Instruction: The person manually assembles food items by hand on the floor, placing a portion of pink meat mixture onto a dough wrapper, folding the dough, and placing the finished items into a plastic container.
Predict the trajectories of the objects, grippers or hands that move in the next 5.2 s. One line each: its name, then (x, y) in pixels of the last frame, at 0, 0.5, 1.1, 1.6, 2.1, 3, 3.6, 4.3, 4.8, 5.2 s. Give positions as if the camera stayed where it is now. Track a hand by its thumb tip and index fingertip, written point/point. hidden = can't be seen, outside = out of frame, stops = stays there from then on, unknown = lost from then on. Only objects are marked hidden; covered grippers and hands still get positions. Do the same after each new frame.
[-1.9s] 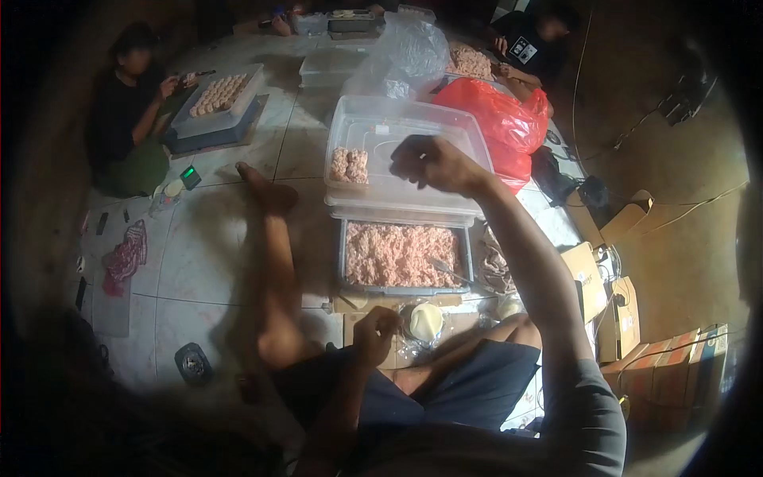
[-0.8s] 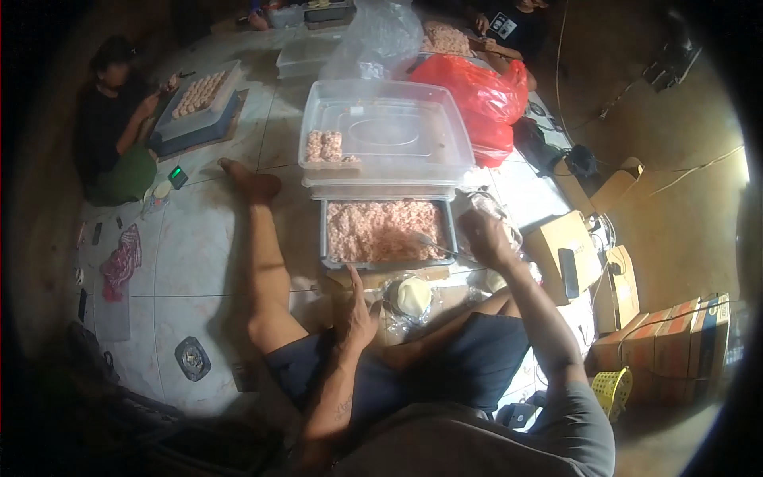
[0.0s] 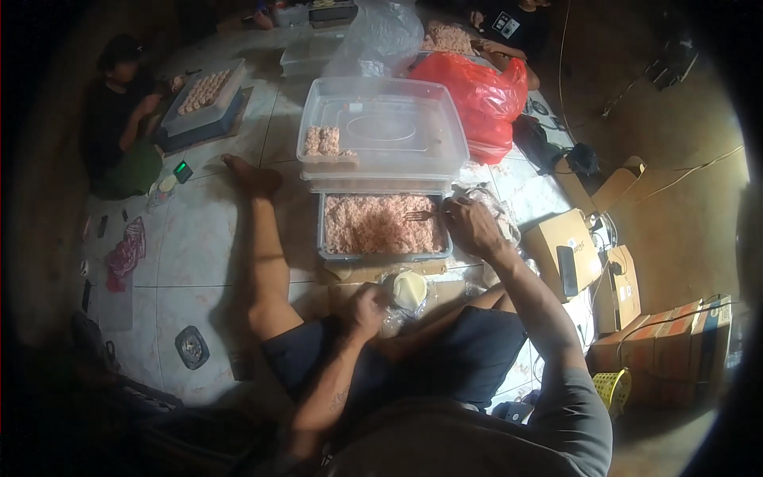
metal fork: (429, 215) (405, 238) (406, 231) (403, 239) (399, 216) (399, 273) (409, 280) (417, 259) (406, 256) (439, 229)
dough wrapper with pink meat filling: hidden (413, 285) (395, 292) (398, 292) (403, 288) (370, 258) (375, 275) (379, 282) (377, 274) (372, 282)
left hand: (389, 296)/(386, 292) (413, 298)/(417, 289) (391, 301)/(379, 282) (391, 299)/(382, 284) (405, 293)/(407, 278) (330, 237)/(385, 226) (335, 249)/(396, 249) (337, 252)/(394, 250) (334, 245)/(386, 236) (331, 245)/(386, 239)
right hand: (449, 214)/(444, 203) (416, 235)/(419, 236) (420, 230)/(425, 233) (415, 237)/(417, 242) (419, 215)/(416, 213) (413, 288)/(402, 280) (430, 296)/(412, 281) (439, 271)/(437, 265) (428, 268)/(426, 262) (451, 229)/(450, 228)

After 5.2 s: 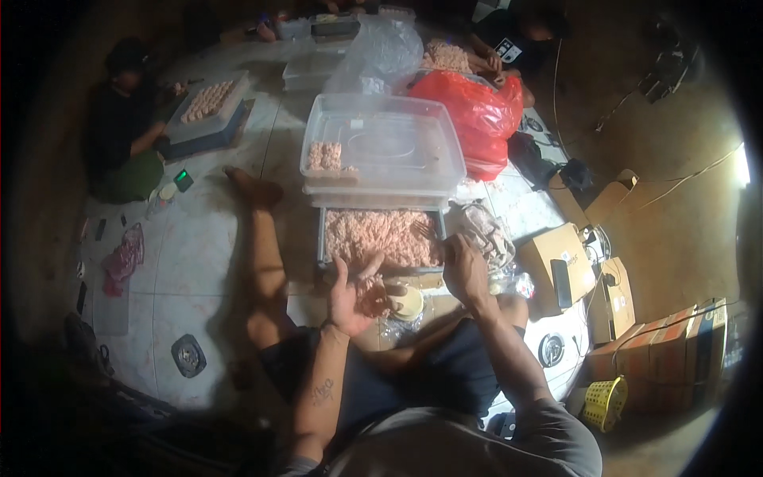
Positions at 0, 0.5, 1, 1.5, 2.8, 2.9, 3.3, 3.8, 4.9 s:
metal fork: (436, 243) (404, 290) (404, 289) (403, 306) (423, 267) (418, 288) (393, 311) (392, 305) (396, 314)
dough wrapper with pink meat filling: (371, 295) (375, 297) (381, 303) (381, 307) (377, 302) (387, 299) (365, 295) (375, 303) (368, 294)
left hand: (331, 257)/(384, 253) (349, 272)/(356, 242) (341, 267)/(397, 278) (341, 271)/(401, 283) (344, 283)/(388, 282) (346, 277)/(396, 274) (321, 288)/(360, 272) (345, 286)/(380, 284) (402, 309)/(386, 292)
right hand: (447, 243)/(446, 242) (424, 294)/(422, 292) (429, 295)/(423, 286) (430, 317)/(409, 303) (450, 268)/(442, 262) (439, 293)/(428, 284) (419, 323)/(404, 306) (419, 319)/(414, 308) (404, 322)/(398, 322)

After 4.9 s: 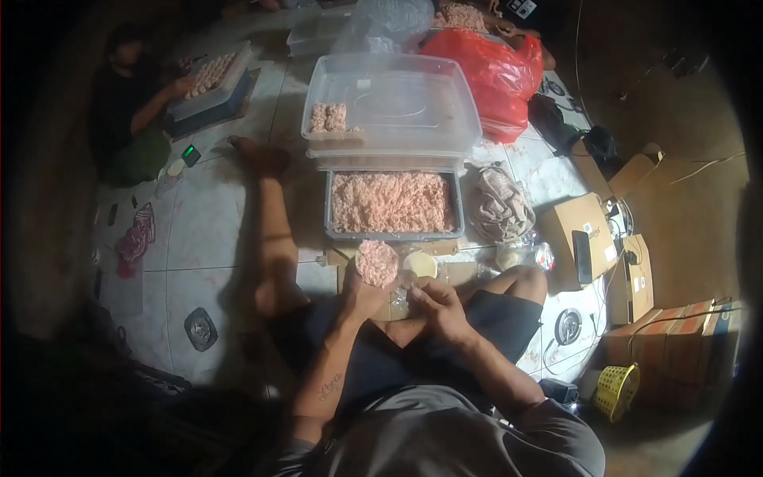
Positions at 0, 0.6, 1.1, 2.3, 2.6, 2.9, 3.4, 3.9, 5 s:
metal fork: (407, 284) (404, 298) (414, 293) (415, 298) (429, 274) (411, 281) (402, 223) (425, 270) (422, 266)
dough wrapper with pink meat filling: (377, 262) (382, 275) (369, 264) (382, 275) (377, 273) (383, 274) (359, 273) (378, 271) (358, 277)
left hand: (413, 279)/(396, 261) (401, 279)/(391, 266) (403, 282)/(390, 266) (414, 288)/(397, 272) (404, 278)/(387, 259) (407, 279)/(394, 264) (395, 299)/(381, 276) (401, 284)/(384, 276) (398, 280)/(383, 266)
right hand: (415, 293)/(408, 292) (418, 296)/(409, 294) (419, 305)/(408, 305) (428, 306)/(419, 300) (445, 299)/(440, 286) (446, 297)/(437, 290) (411, 221)/(412, 223) (445, 287)/(439, 280) (434, 286)/(432, 282)

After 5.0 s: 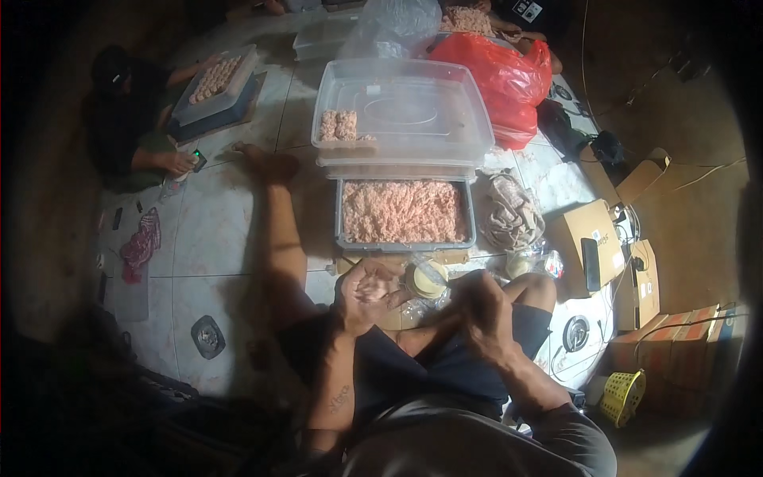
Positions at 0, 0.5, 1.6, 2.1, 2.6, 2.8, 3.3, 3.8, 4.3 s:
metal fork: (435, 275) (404, 287) (452, 224) stops
dough wrapper with pink meat filling: (372, 289) (386, 282) (383, 137) (374, 132) (367, 130) stops
crumpled beige cloth: (511, 211) (511, 211) (511, 211) (511, 211) (511, 211) (511, 211) (511, 211) (517, 204) (531, 211)
left hand: (412, 291)/(397, 277) (408, 296)/(391, 278) (424, 288)/(416, 279) (427, 292)/(418, 285) (420, 288)/(418, 273) (360, 262)/(411, 251) (344, 254)/(407, 238) (380, 228)/(444, 220) (519, 231)/(497, 196)
right hand: (448, 298)/(447, 294) (446, 296)/(445, 290) (362, 126)/(371, 128) (355, 109)/(374, 135) (416, 118)/(414, 125) (457, 203)/(464, 202) (473, 222)/(462, 208) (527, 222)/(531, 210) (558, 214)/(544, 208)

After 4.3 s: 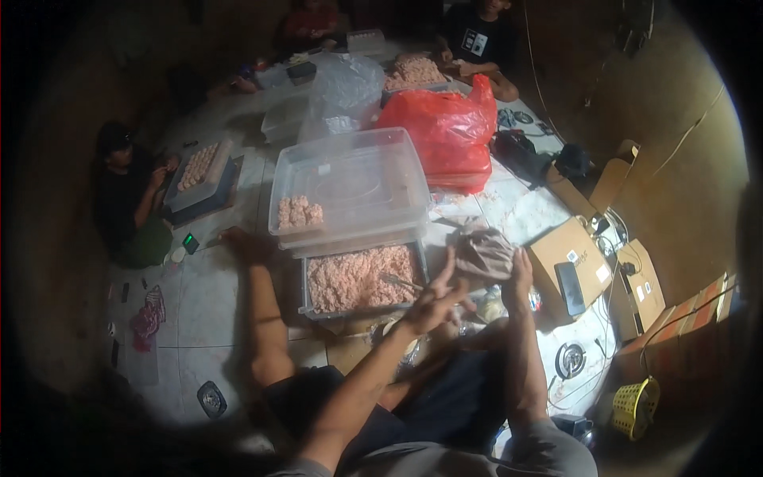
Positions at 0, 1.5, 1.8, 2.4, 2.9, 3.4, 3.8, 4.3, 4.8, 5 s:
metal fork: (402, 283) (402, 283) (402, 283) (402, 283) (402, 283) (402, 283) (385, 261) (366, 264) (346, 267) (341, 272)
crumpled beige cloth: (484, 255) (500, 253) (474, 276) (501, 258) (479, 261) (465, 254) (458, 258) stops
left hand: (460, 281)/(442, 250) (494, 289)/(483, 278) (476, 251)/(465, 225) (505, 252)/(512, 212) (493, 315)/(488, 294) (393, 343)/(384, 341) (403, 343)/(406, 330) (407, 339)/(408, 335) (406, 330)/(399, 325) (396, 326)/(392, 320)
right hand: (517, 249)/(503, 247) (486, 249)/(486, 243) (483, 272)/(474, 262) (489, 258)/(492, 252) (486, 257)/(491, 244) (435, 256)/(443, 257) (397, 261)/(399, 259) (334, 252)/(339, 252) (356, 270)/(358, 272) (352, 260)/(357, 261)

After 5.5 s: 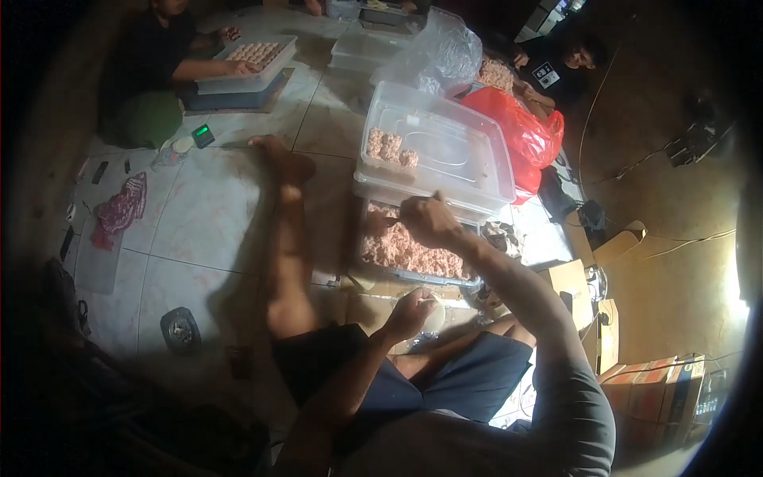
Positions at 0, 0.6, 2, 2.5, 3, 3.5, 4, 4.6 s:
metal fork: (392, 218) (459, 273) (449, 266) (442, 274) (476, 253) (458, 281) (454, 280) (424, 227)
dough wrapper with pink meat filling: (429, 304) (434, 260) (419, 269) (418, 275) (421, 276) (420, 277) (416, 280) (403, 317)
left hand: (435, 304)/(432, 300) (401, 234)/(452, 234) (421, 270)/(424, 251) (427, 267)/(430, 252) (403, 257)/(427, 248) (383, 254)/(424, 249) (381, 255)/(424, 247) (373, 289)/(412, 292)
right hand: (407, 214)/(408, 217) (473, 283)/(470, 274) (464, 286)/(466, 285) (459, 293)/(461, 292) (489, 260)/(488, 257) (474, 295)/(475, 288) (470, 294)/(471, 291) (442, 235)/(437, 231)

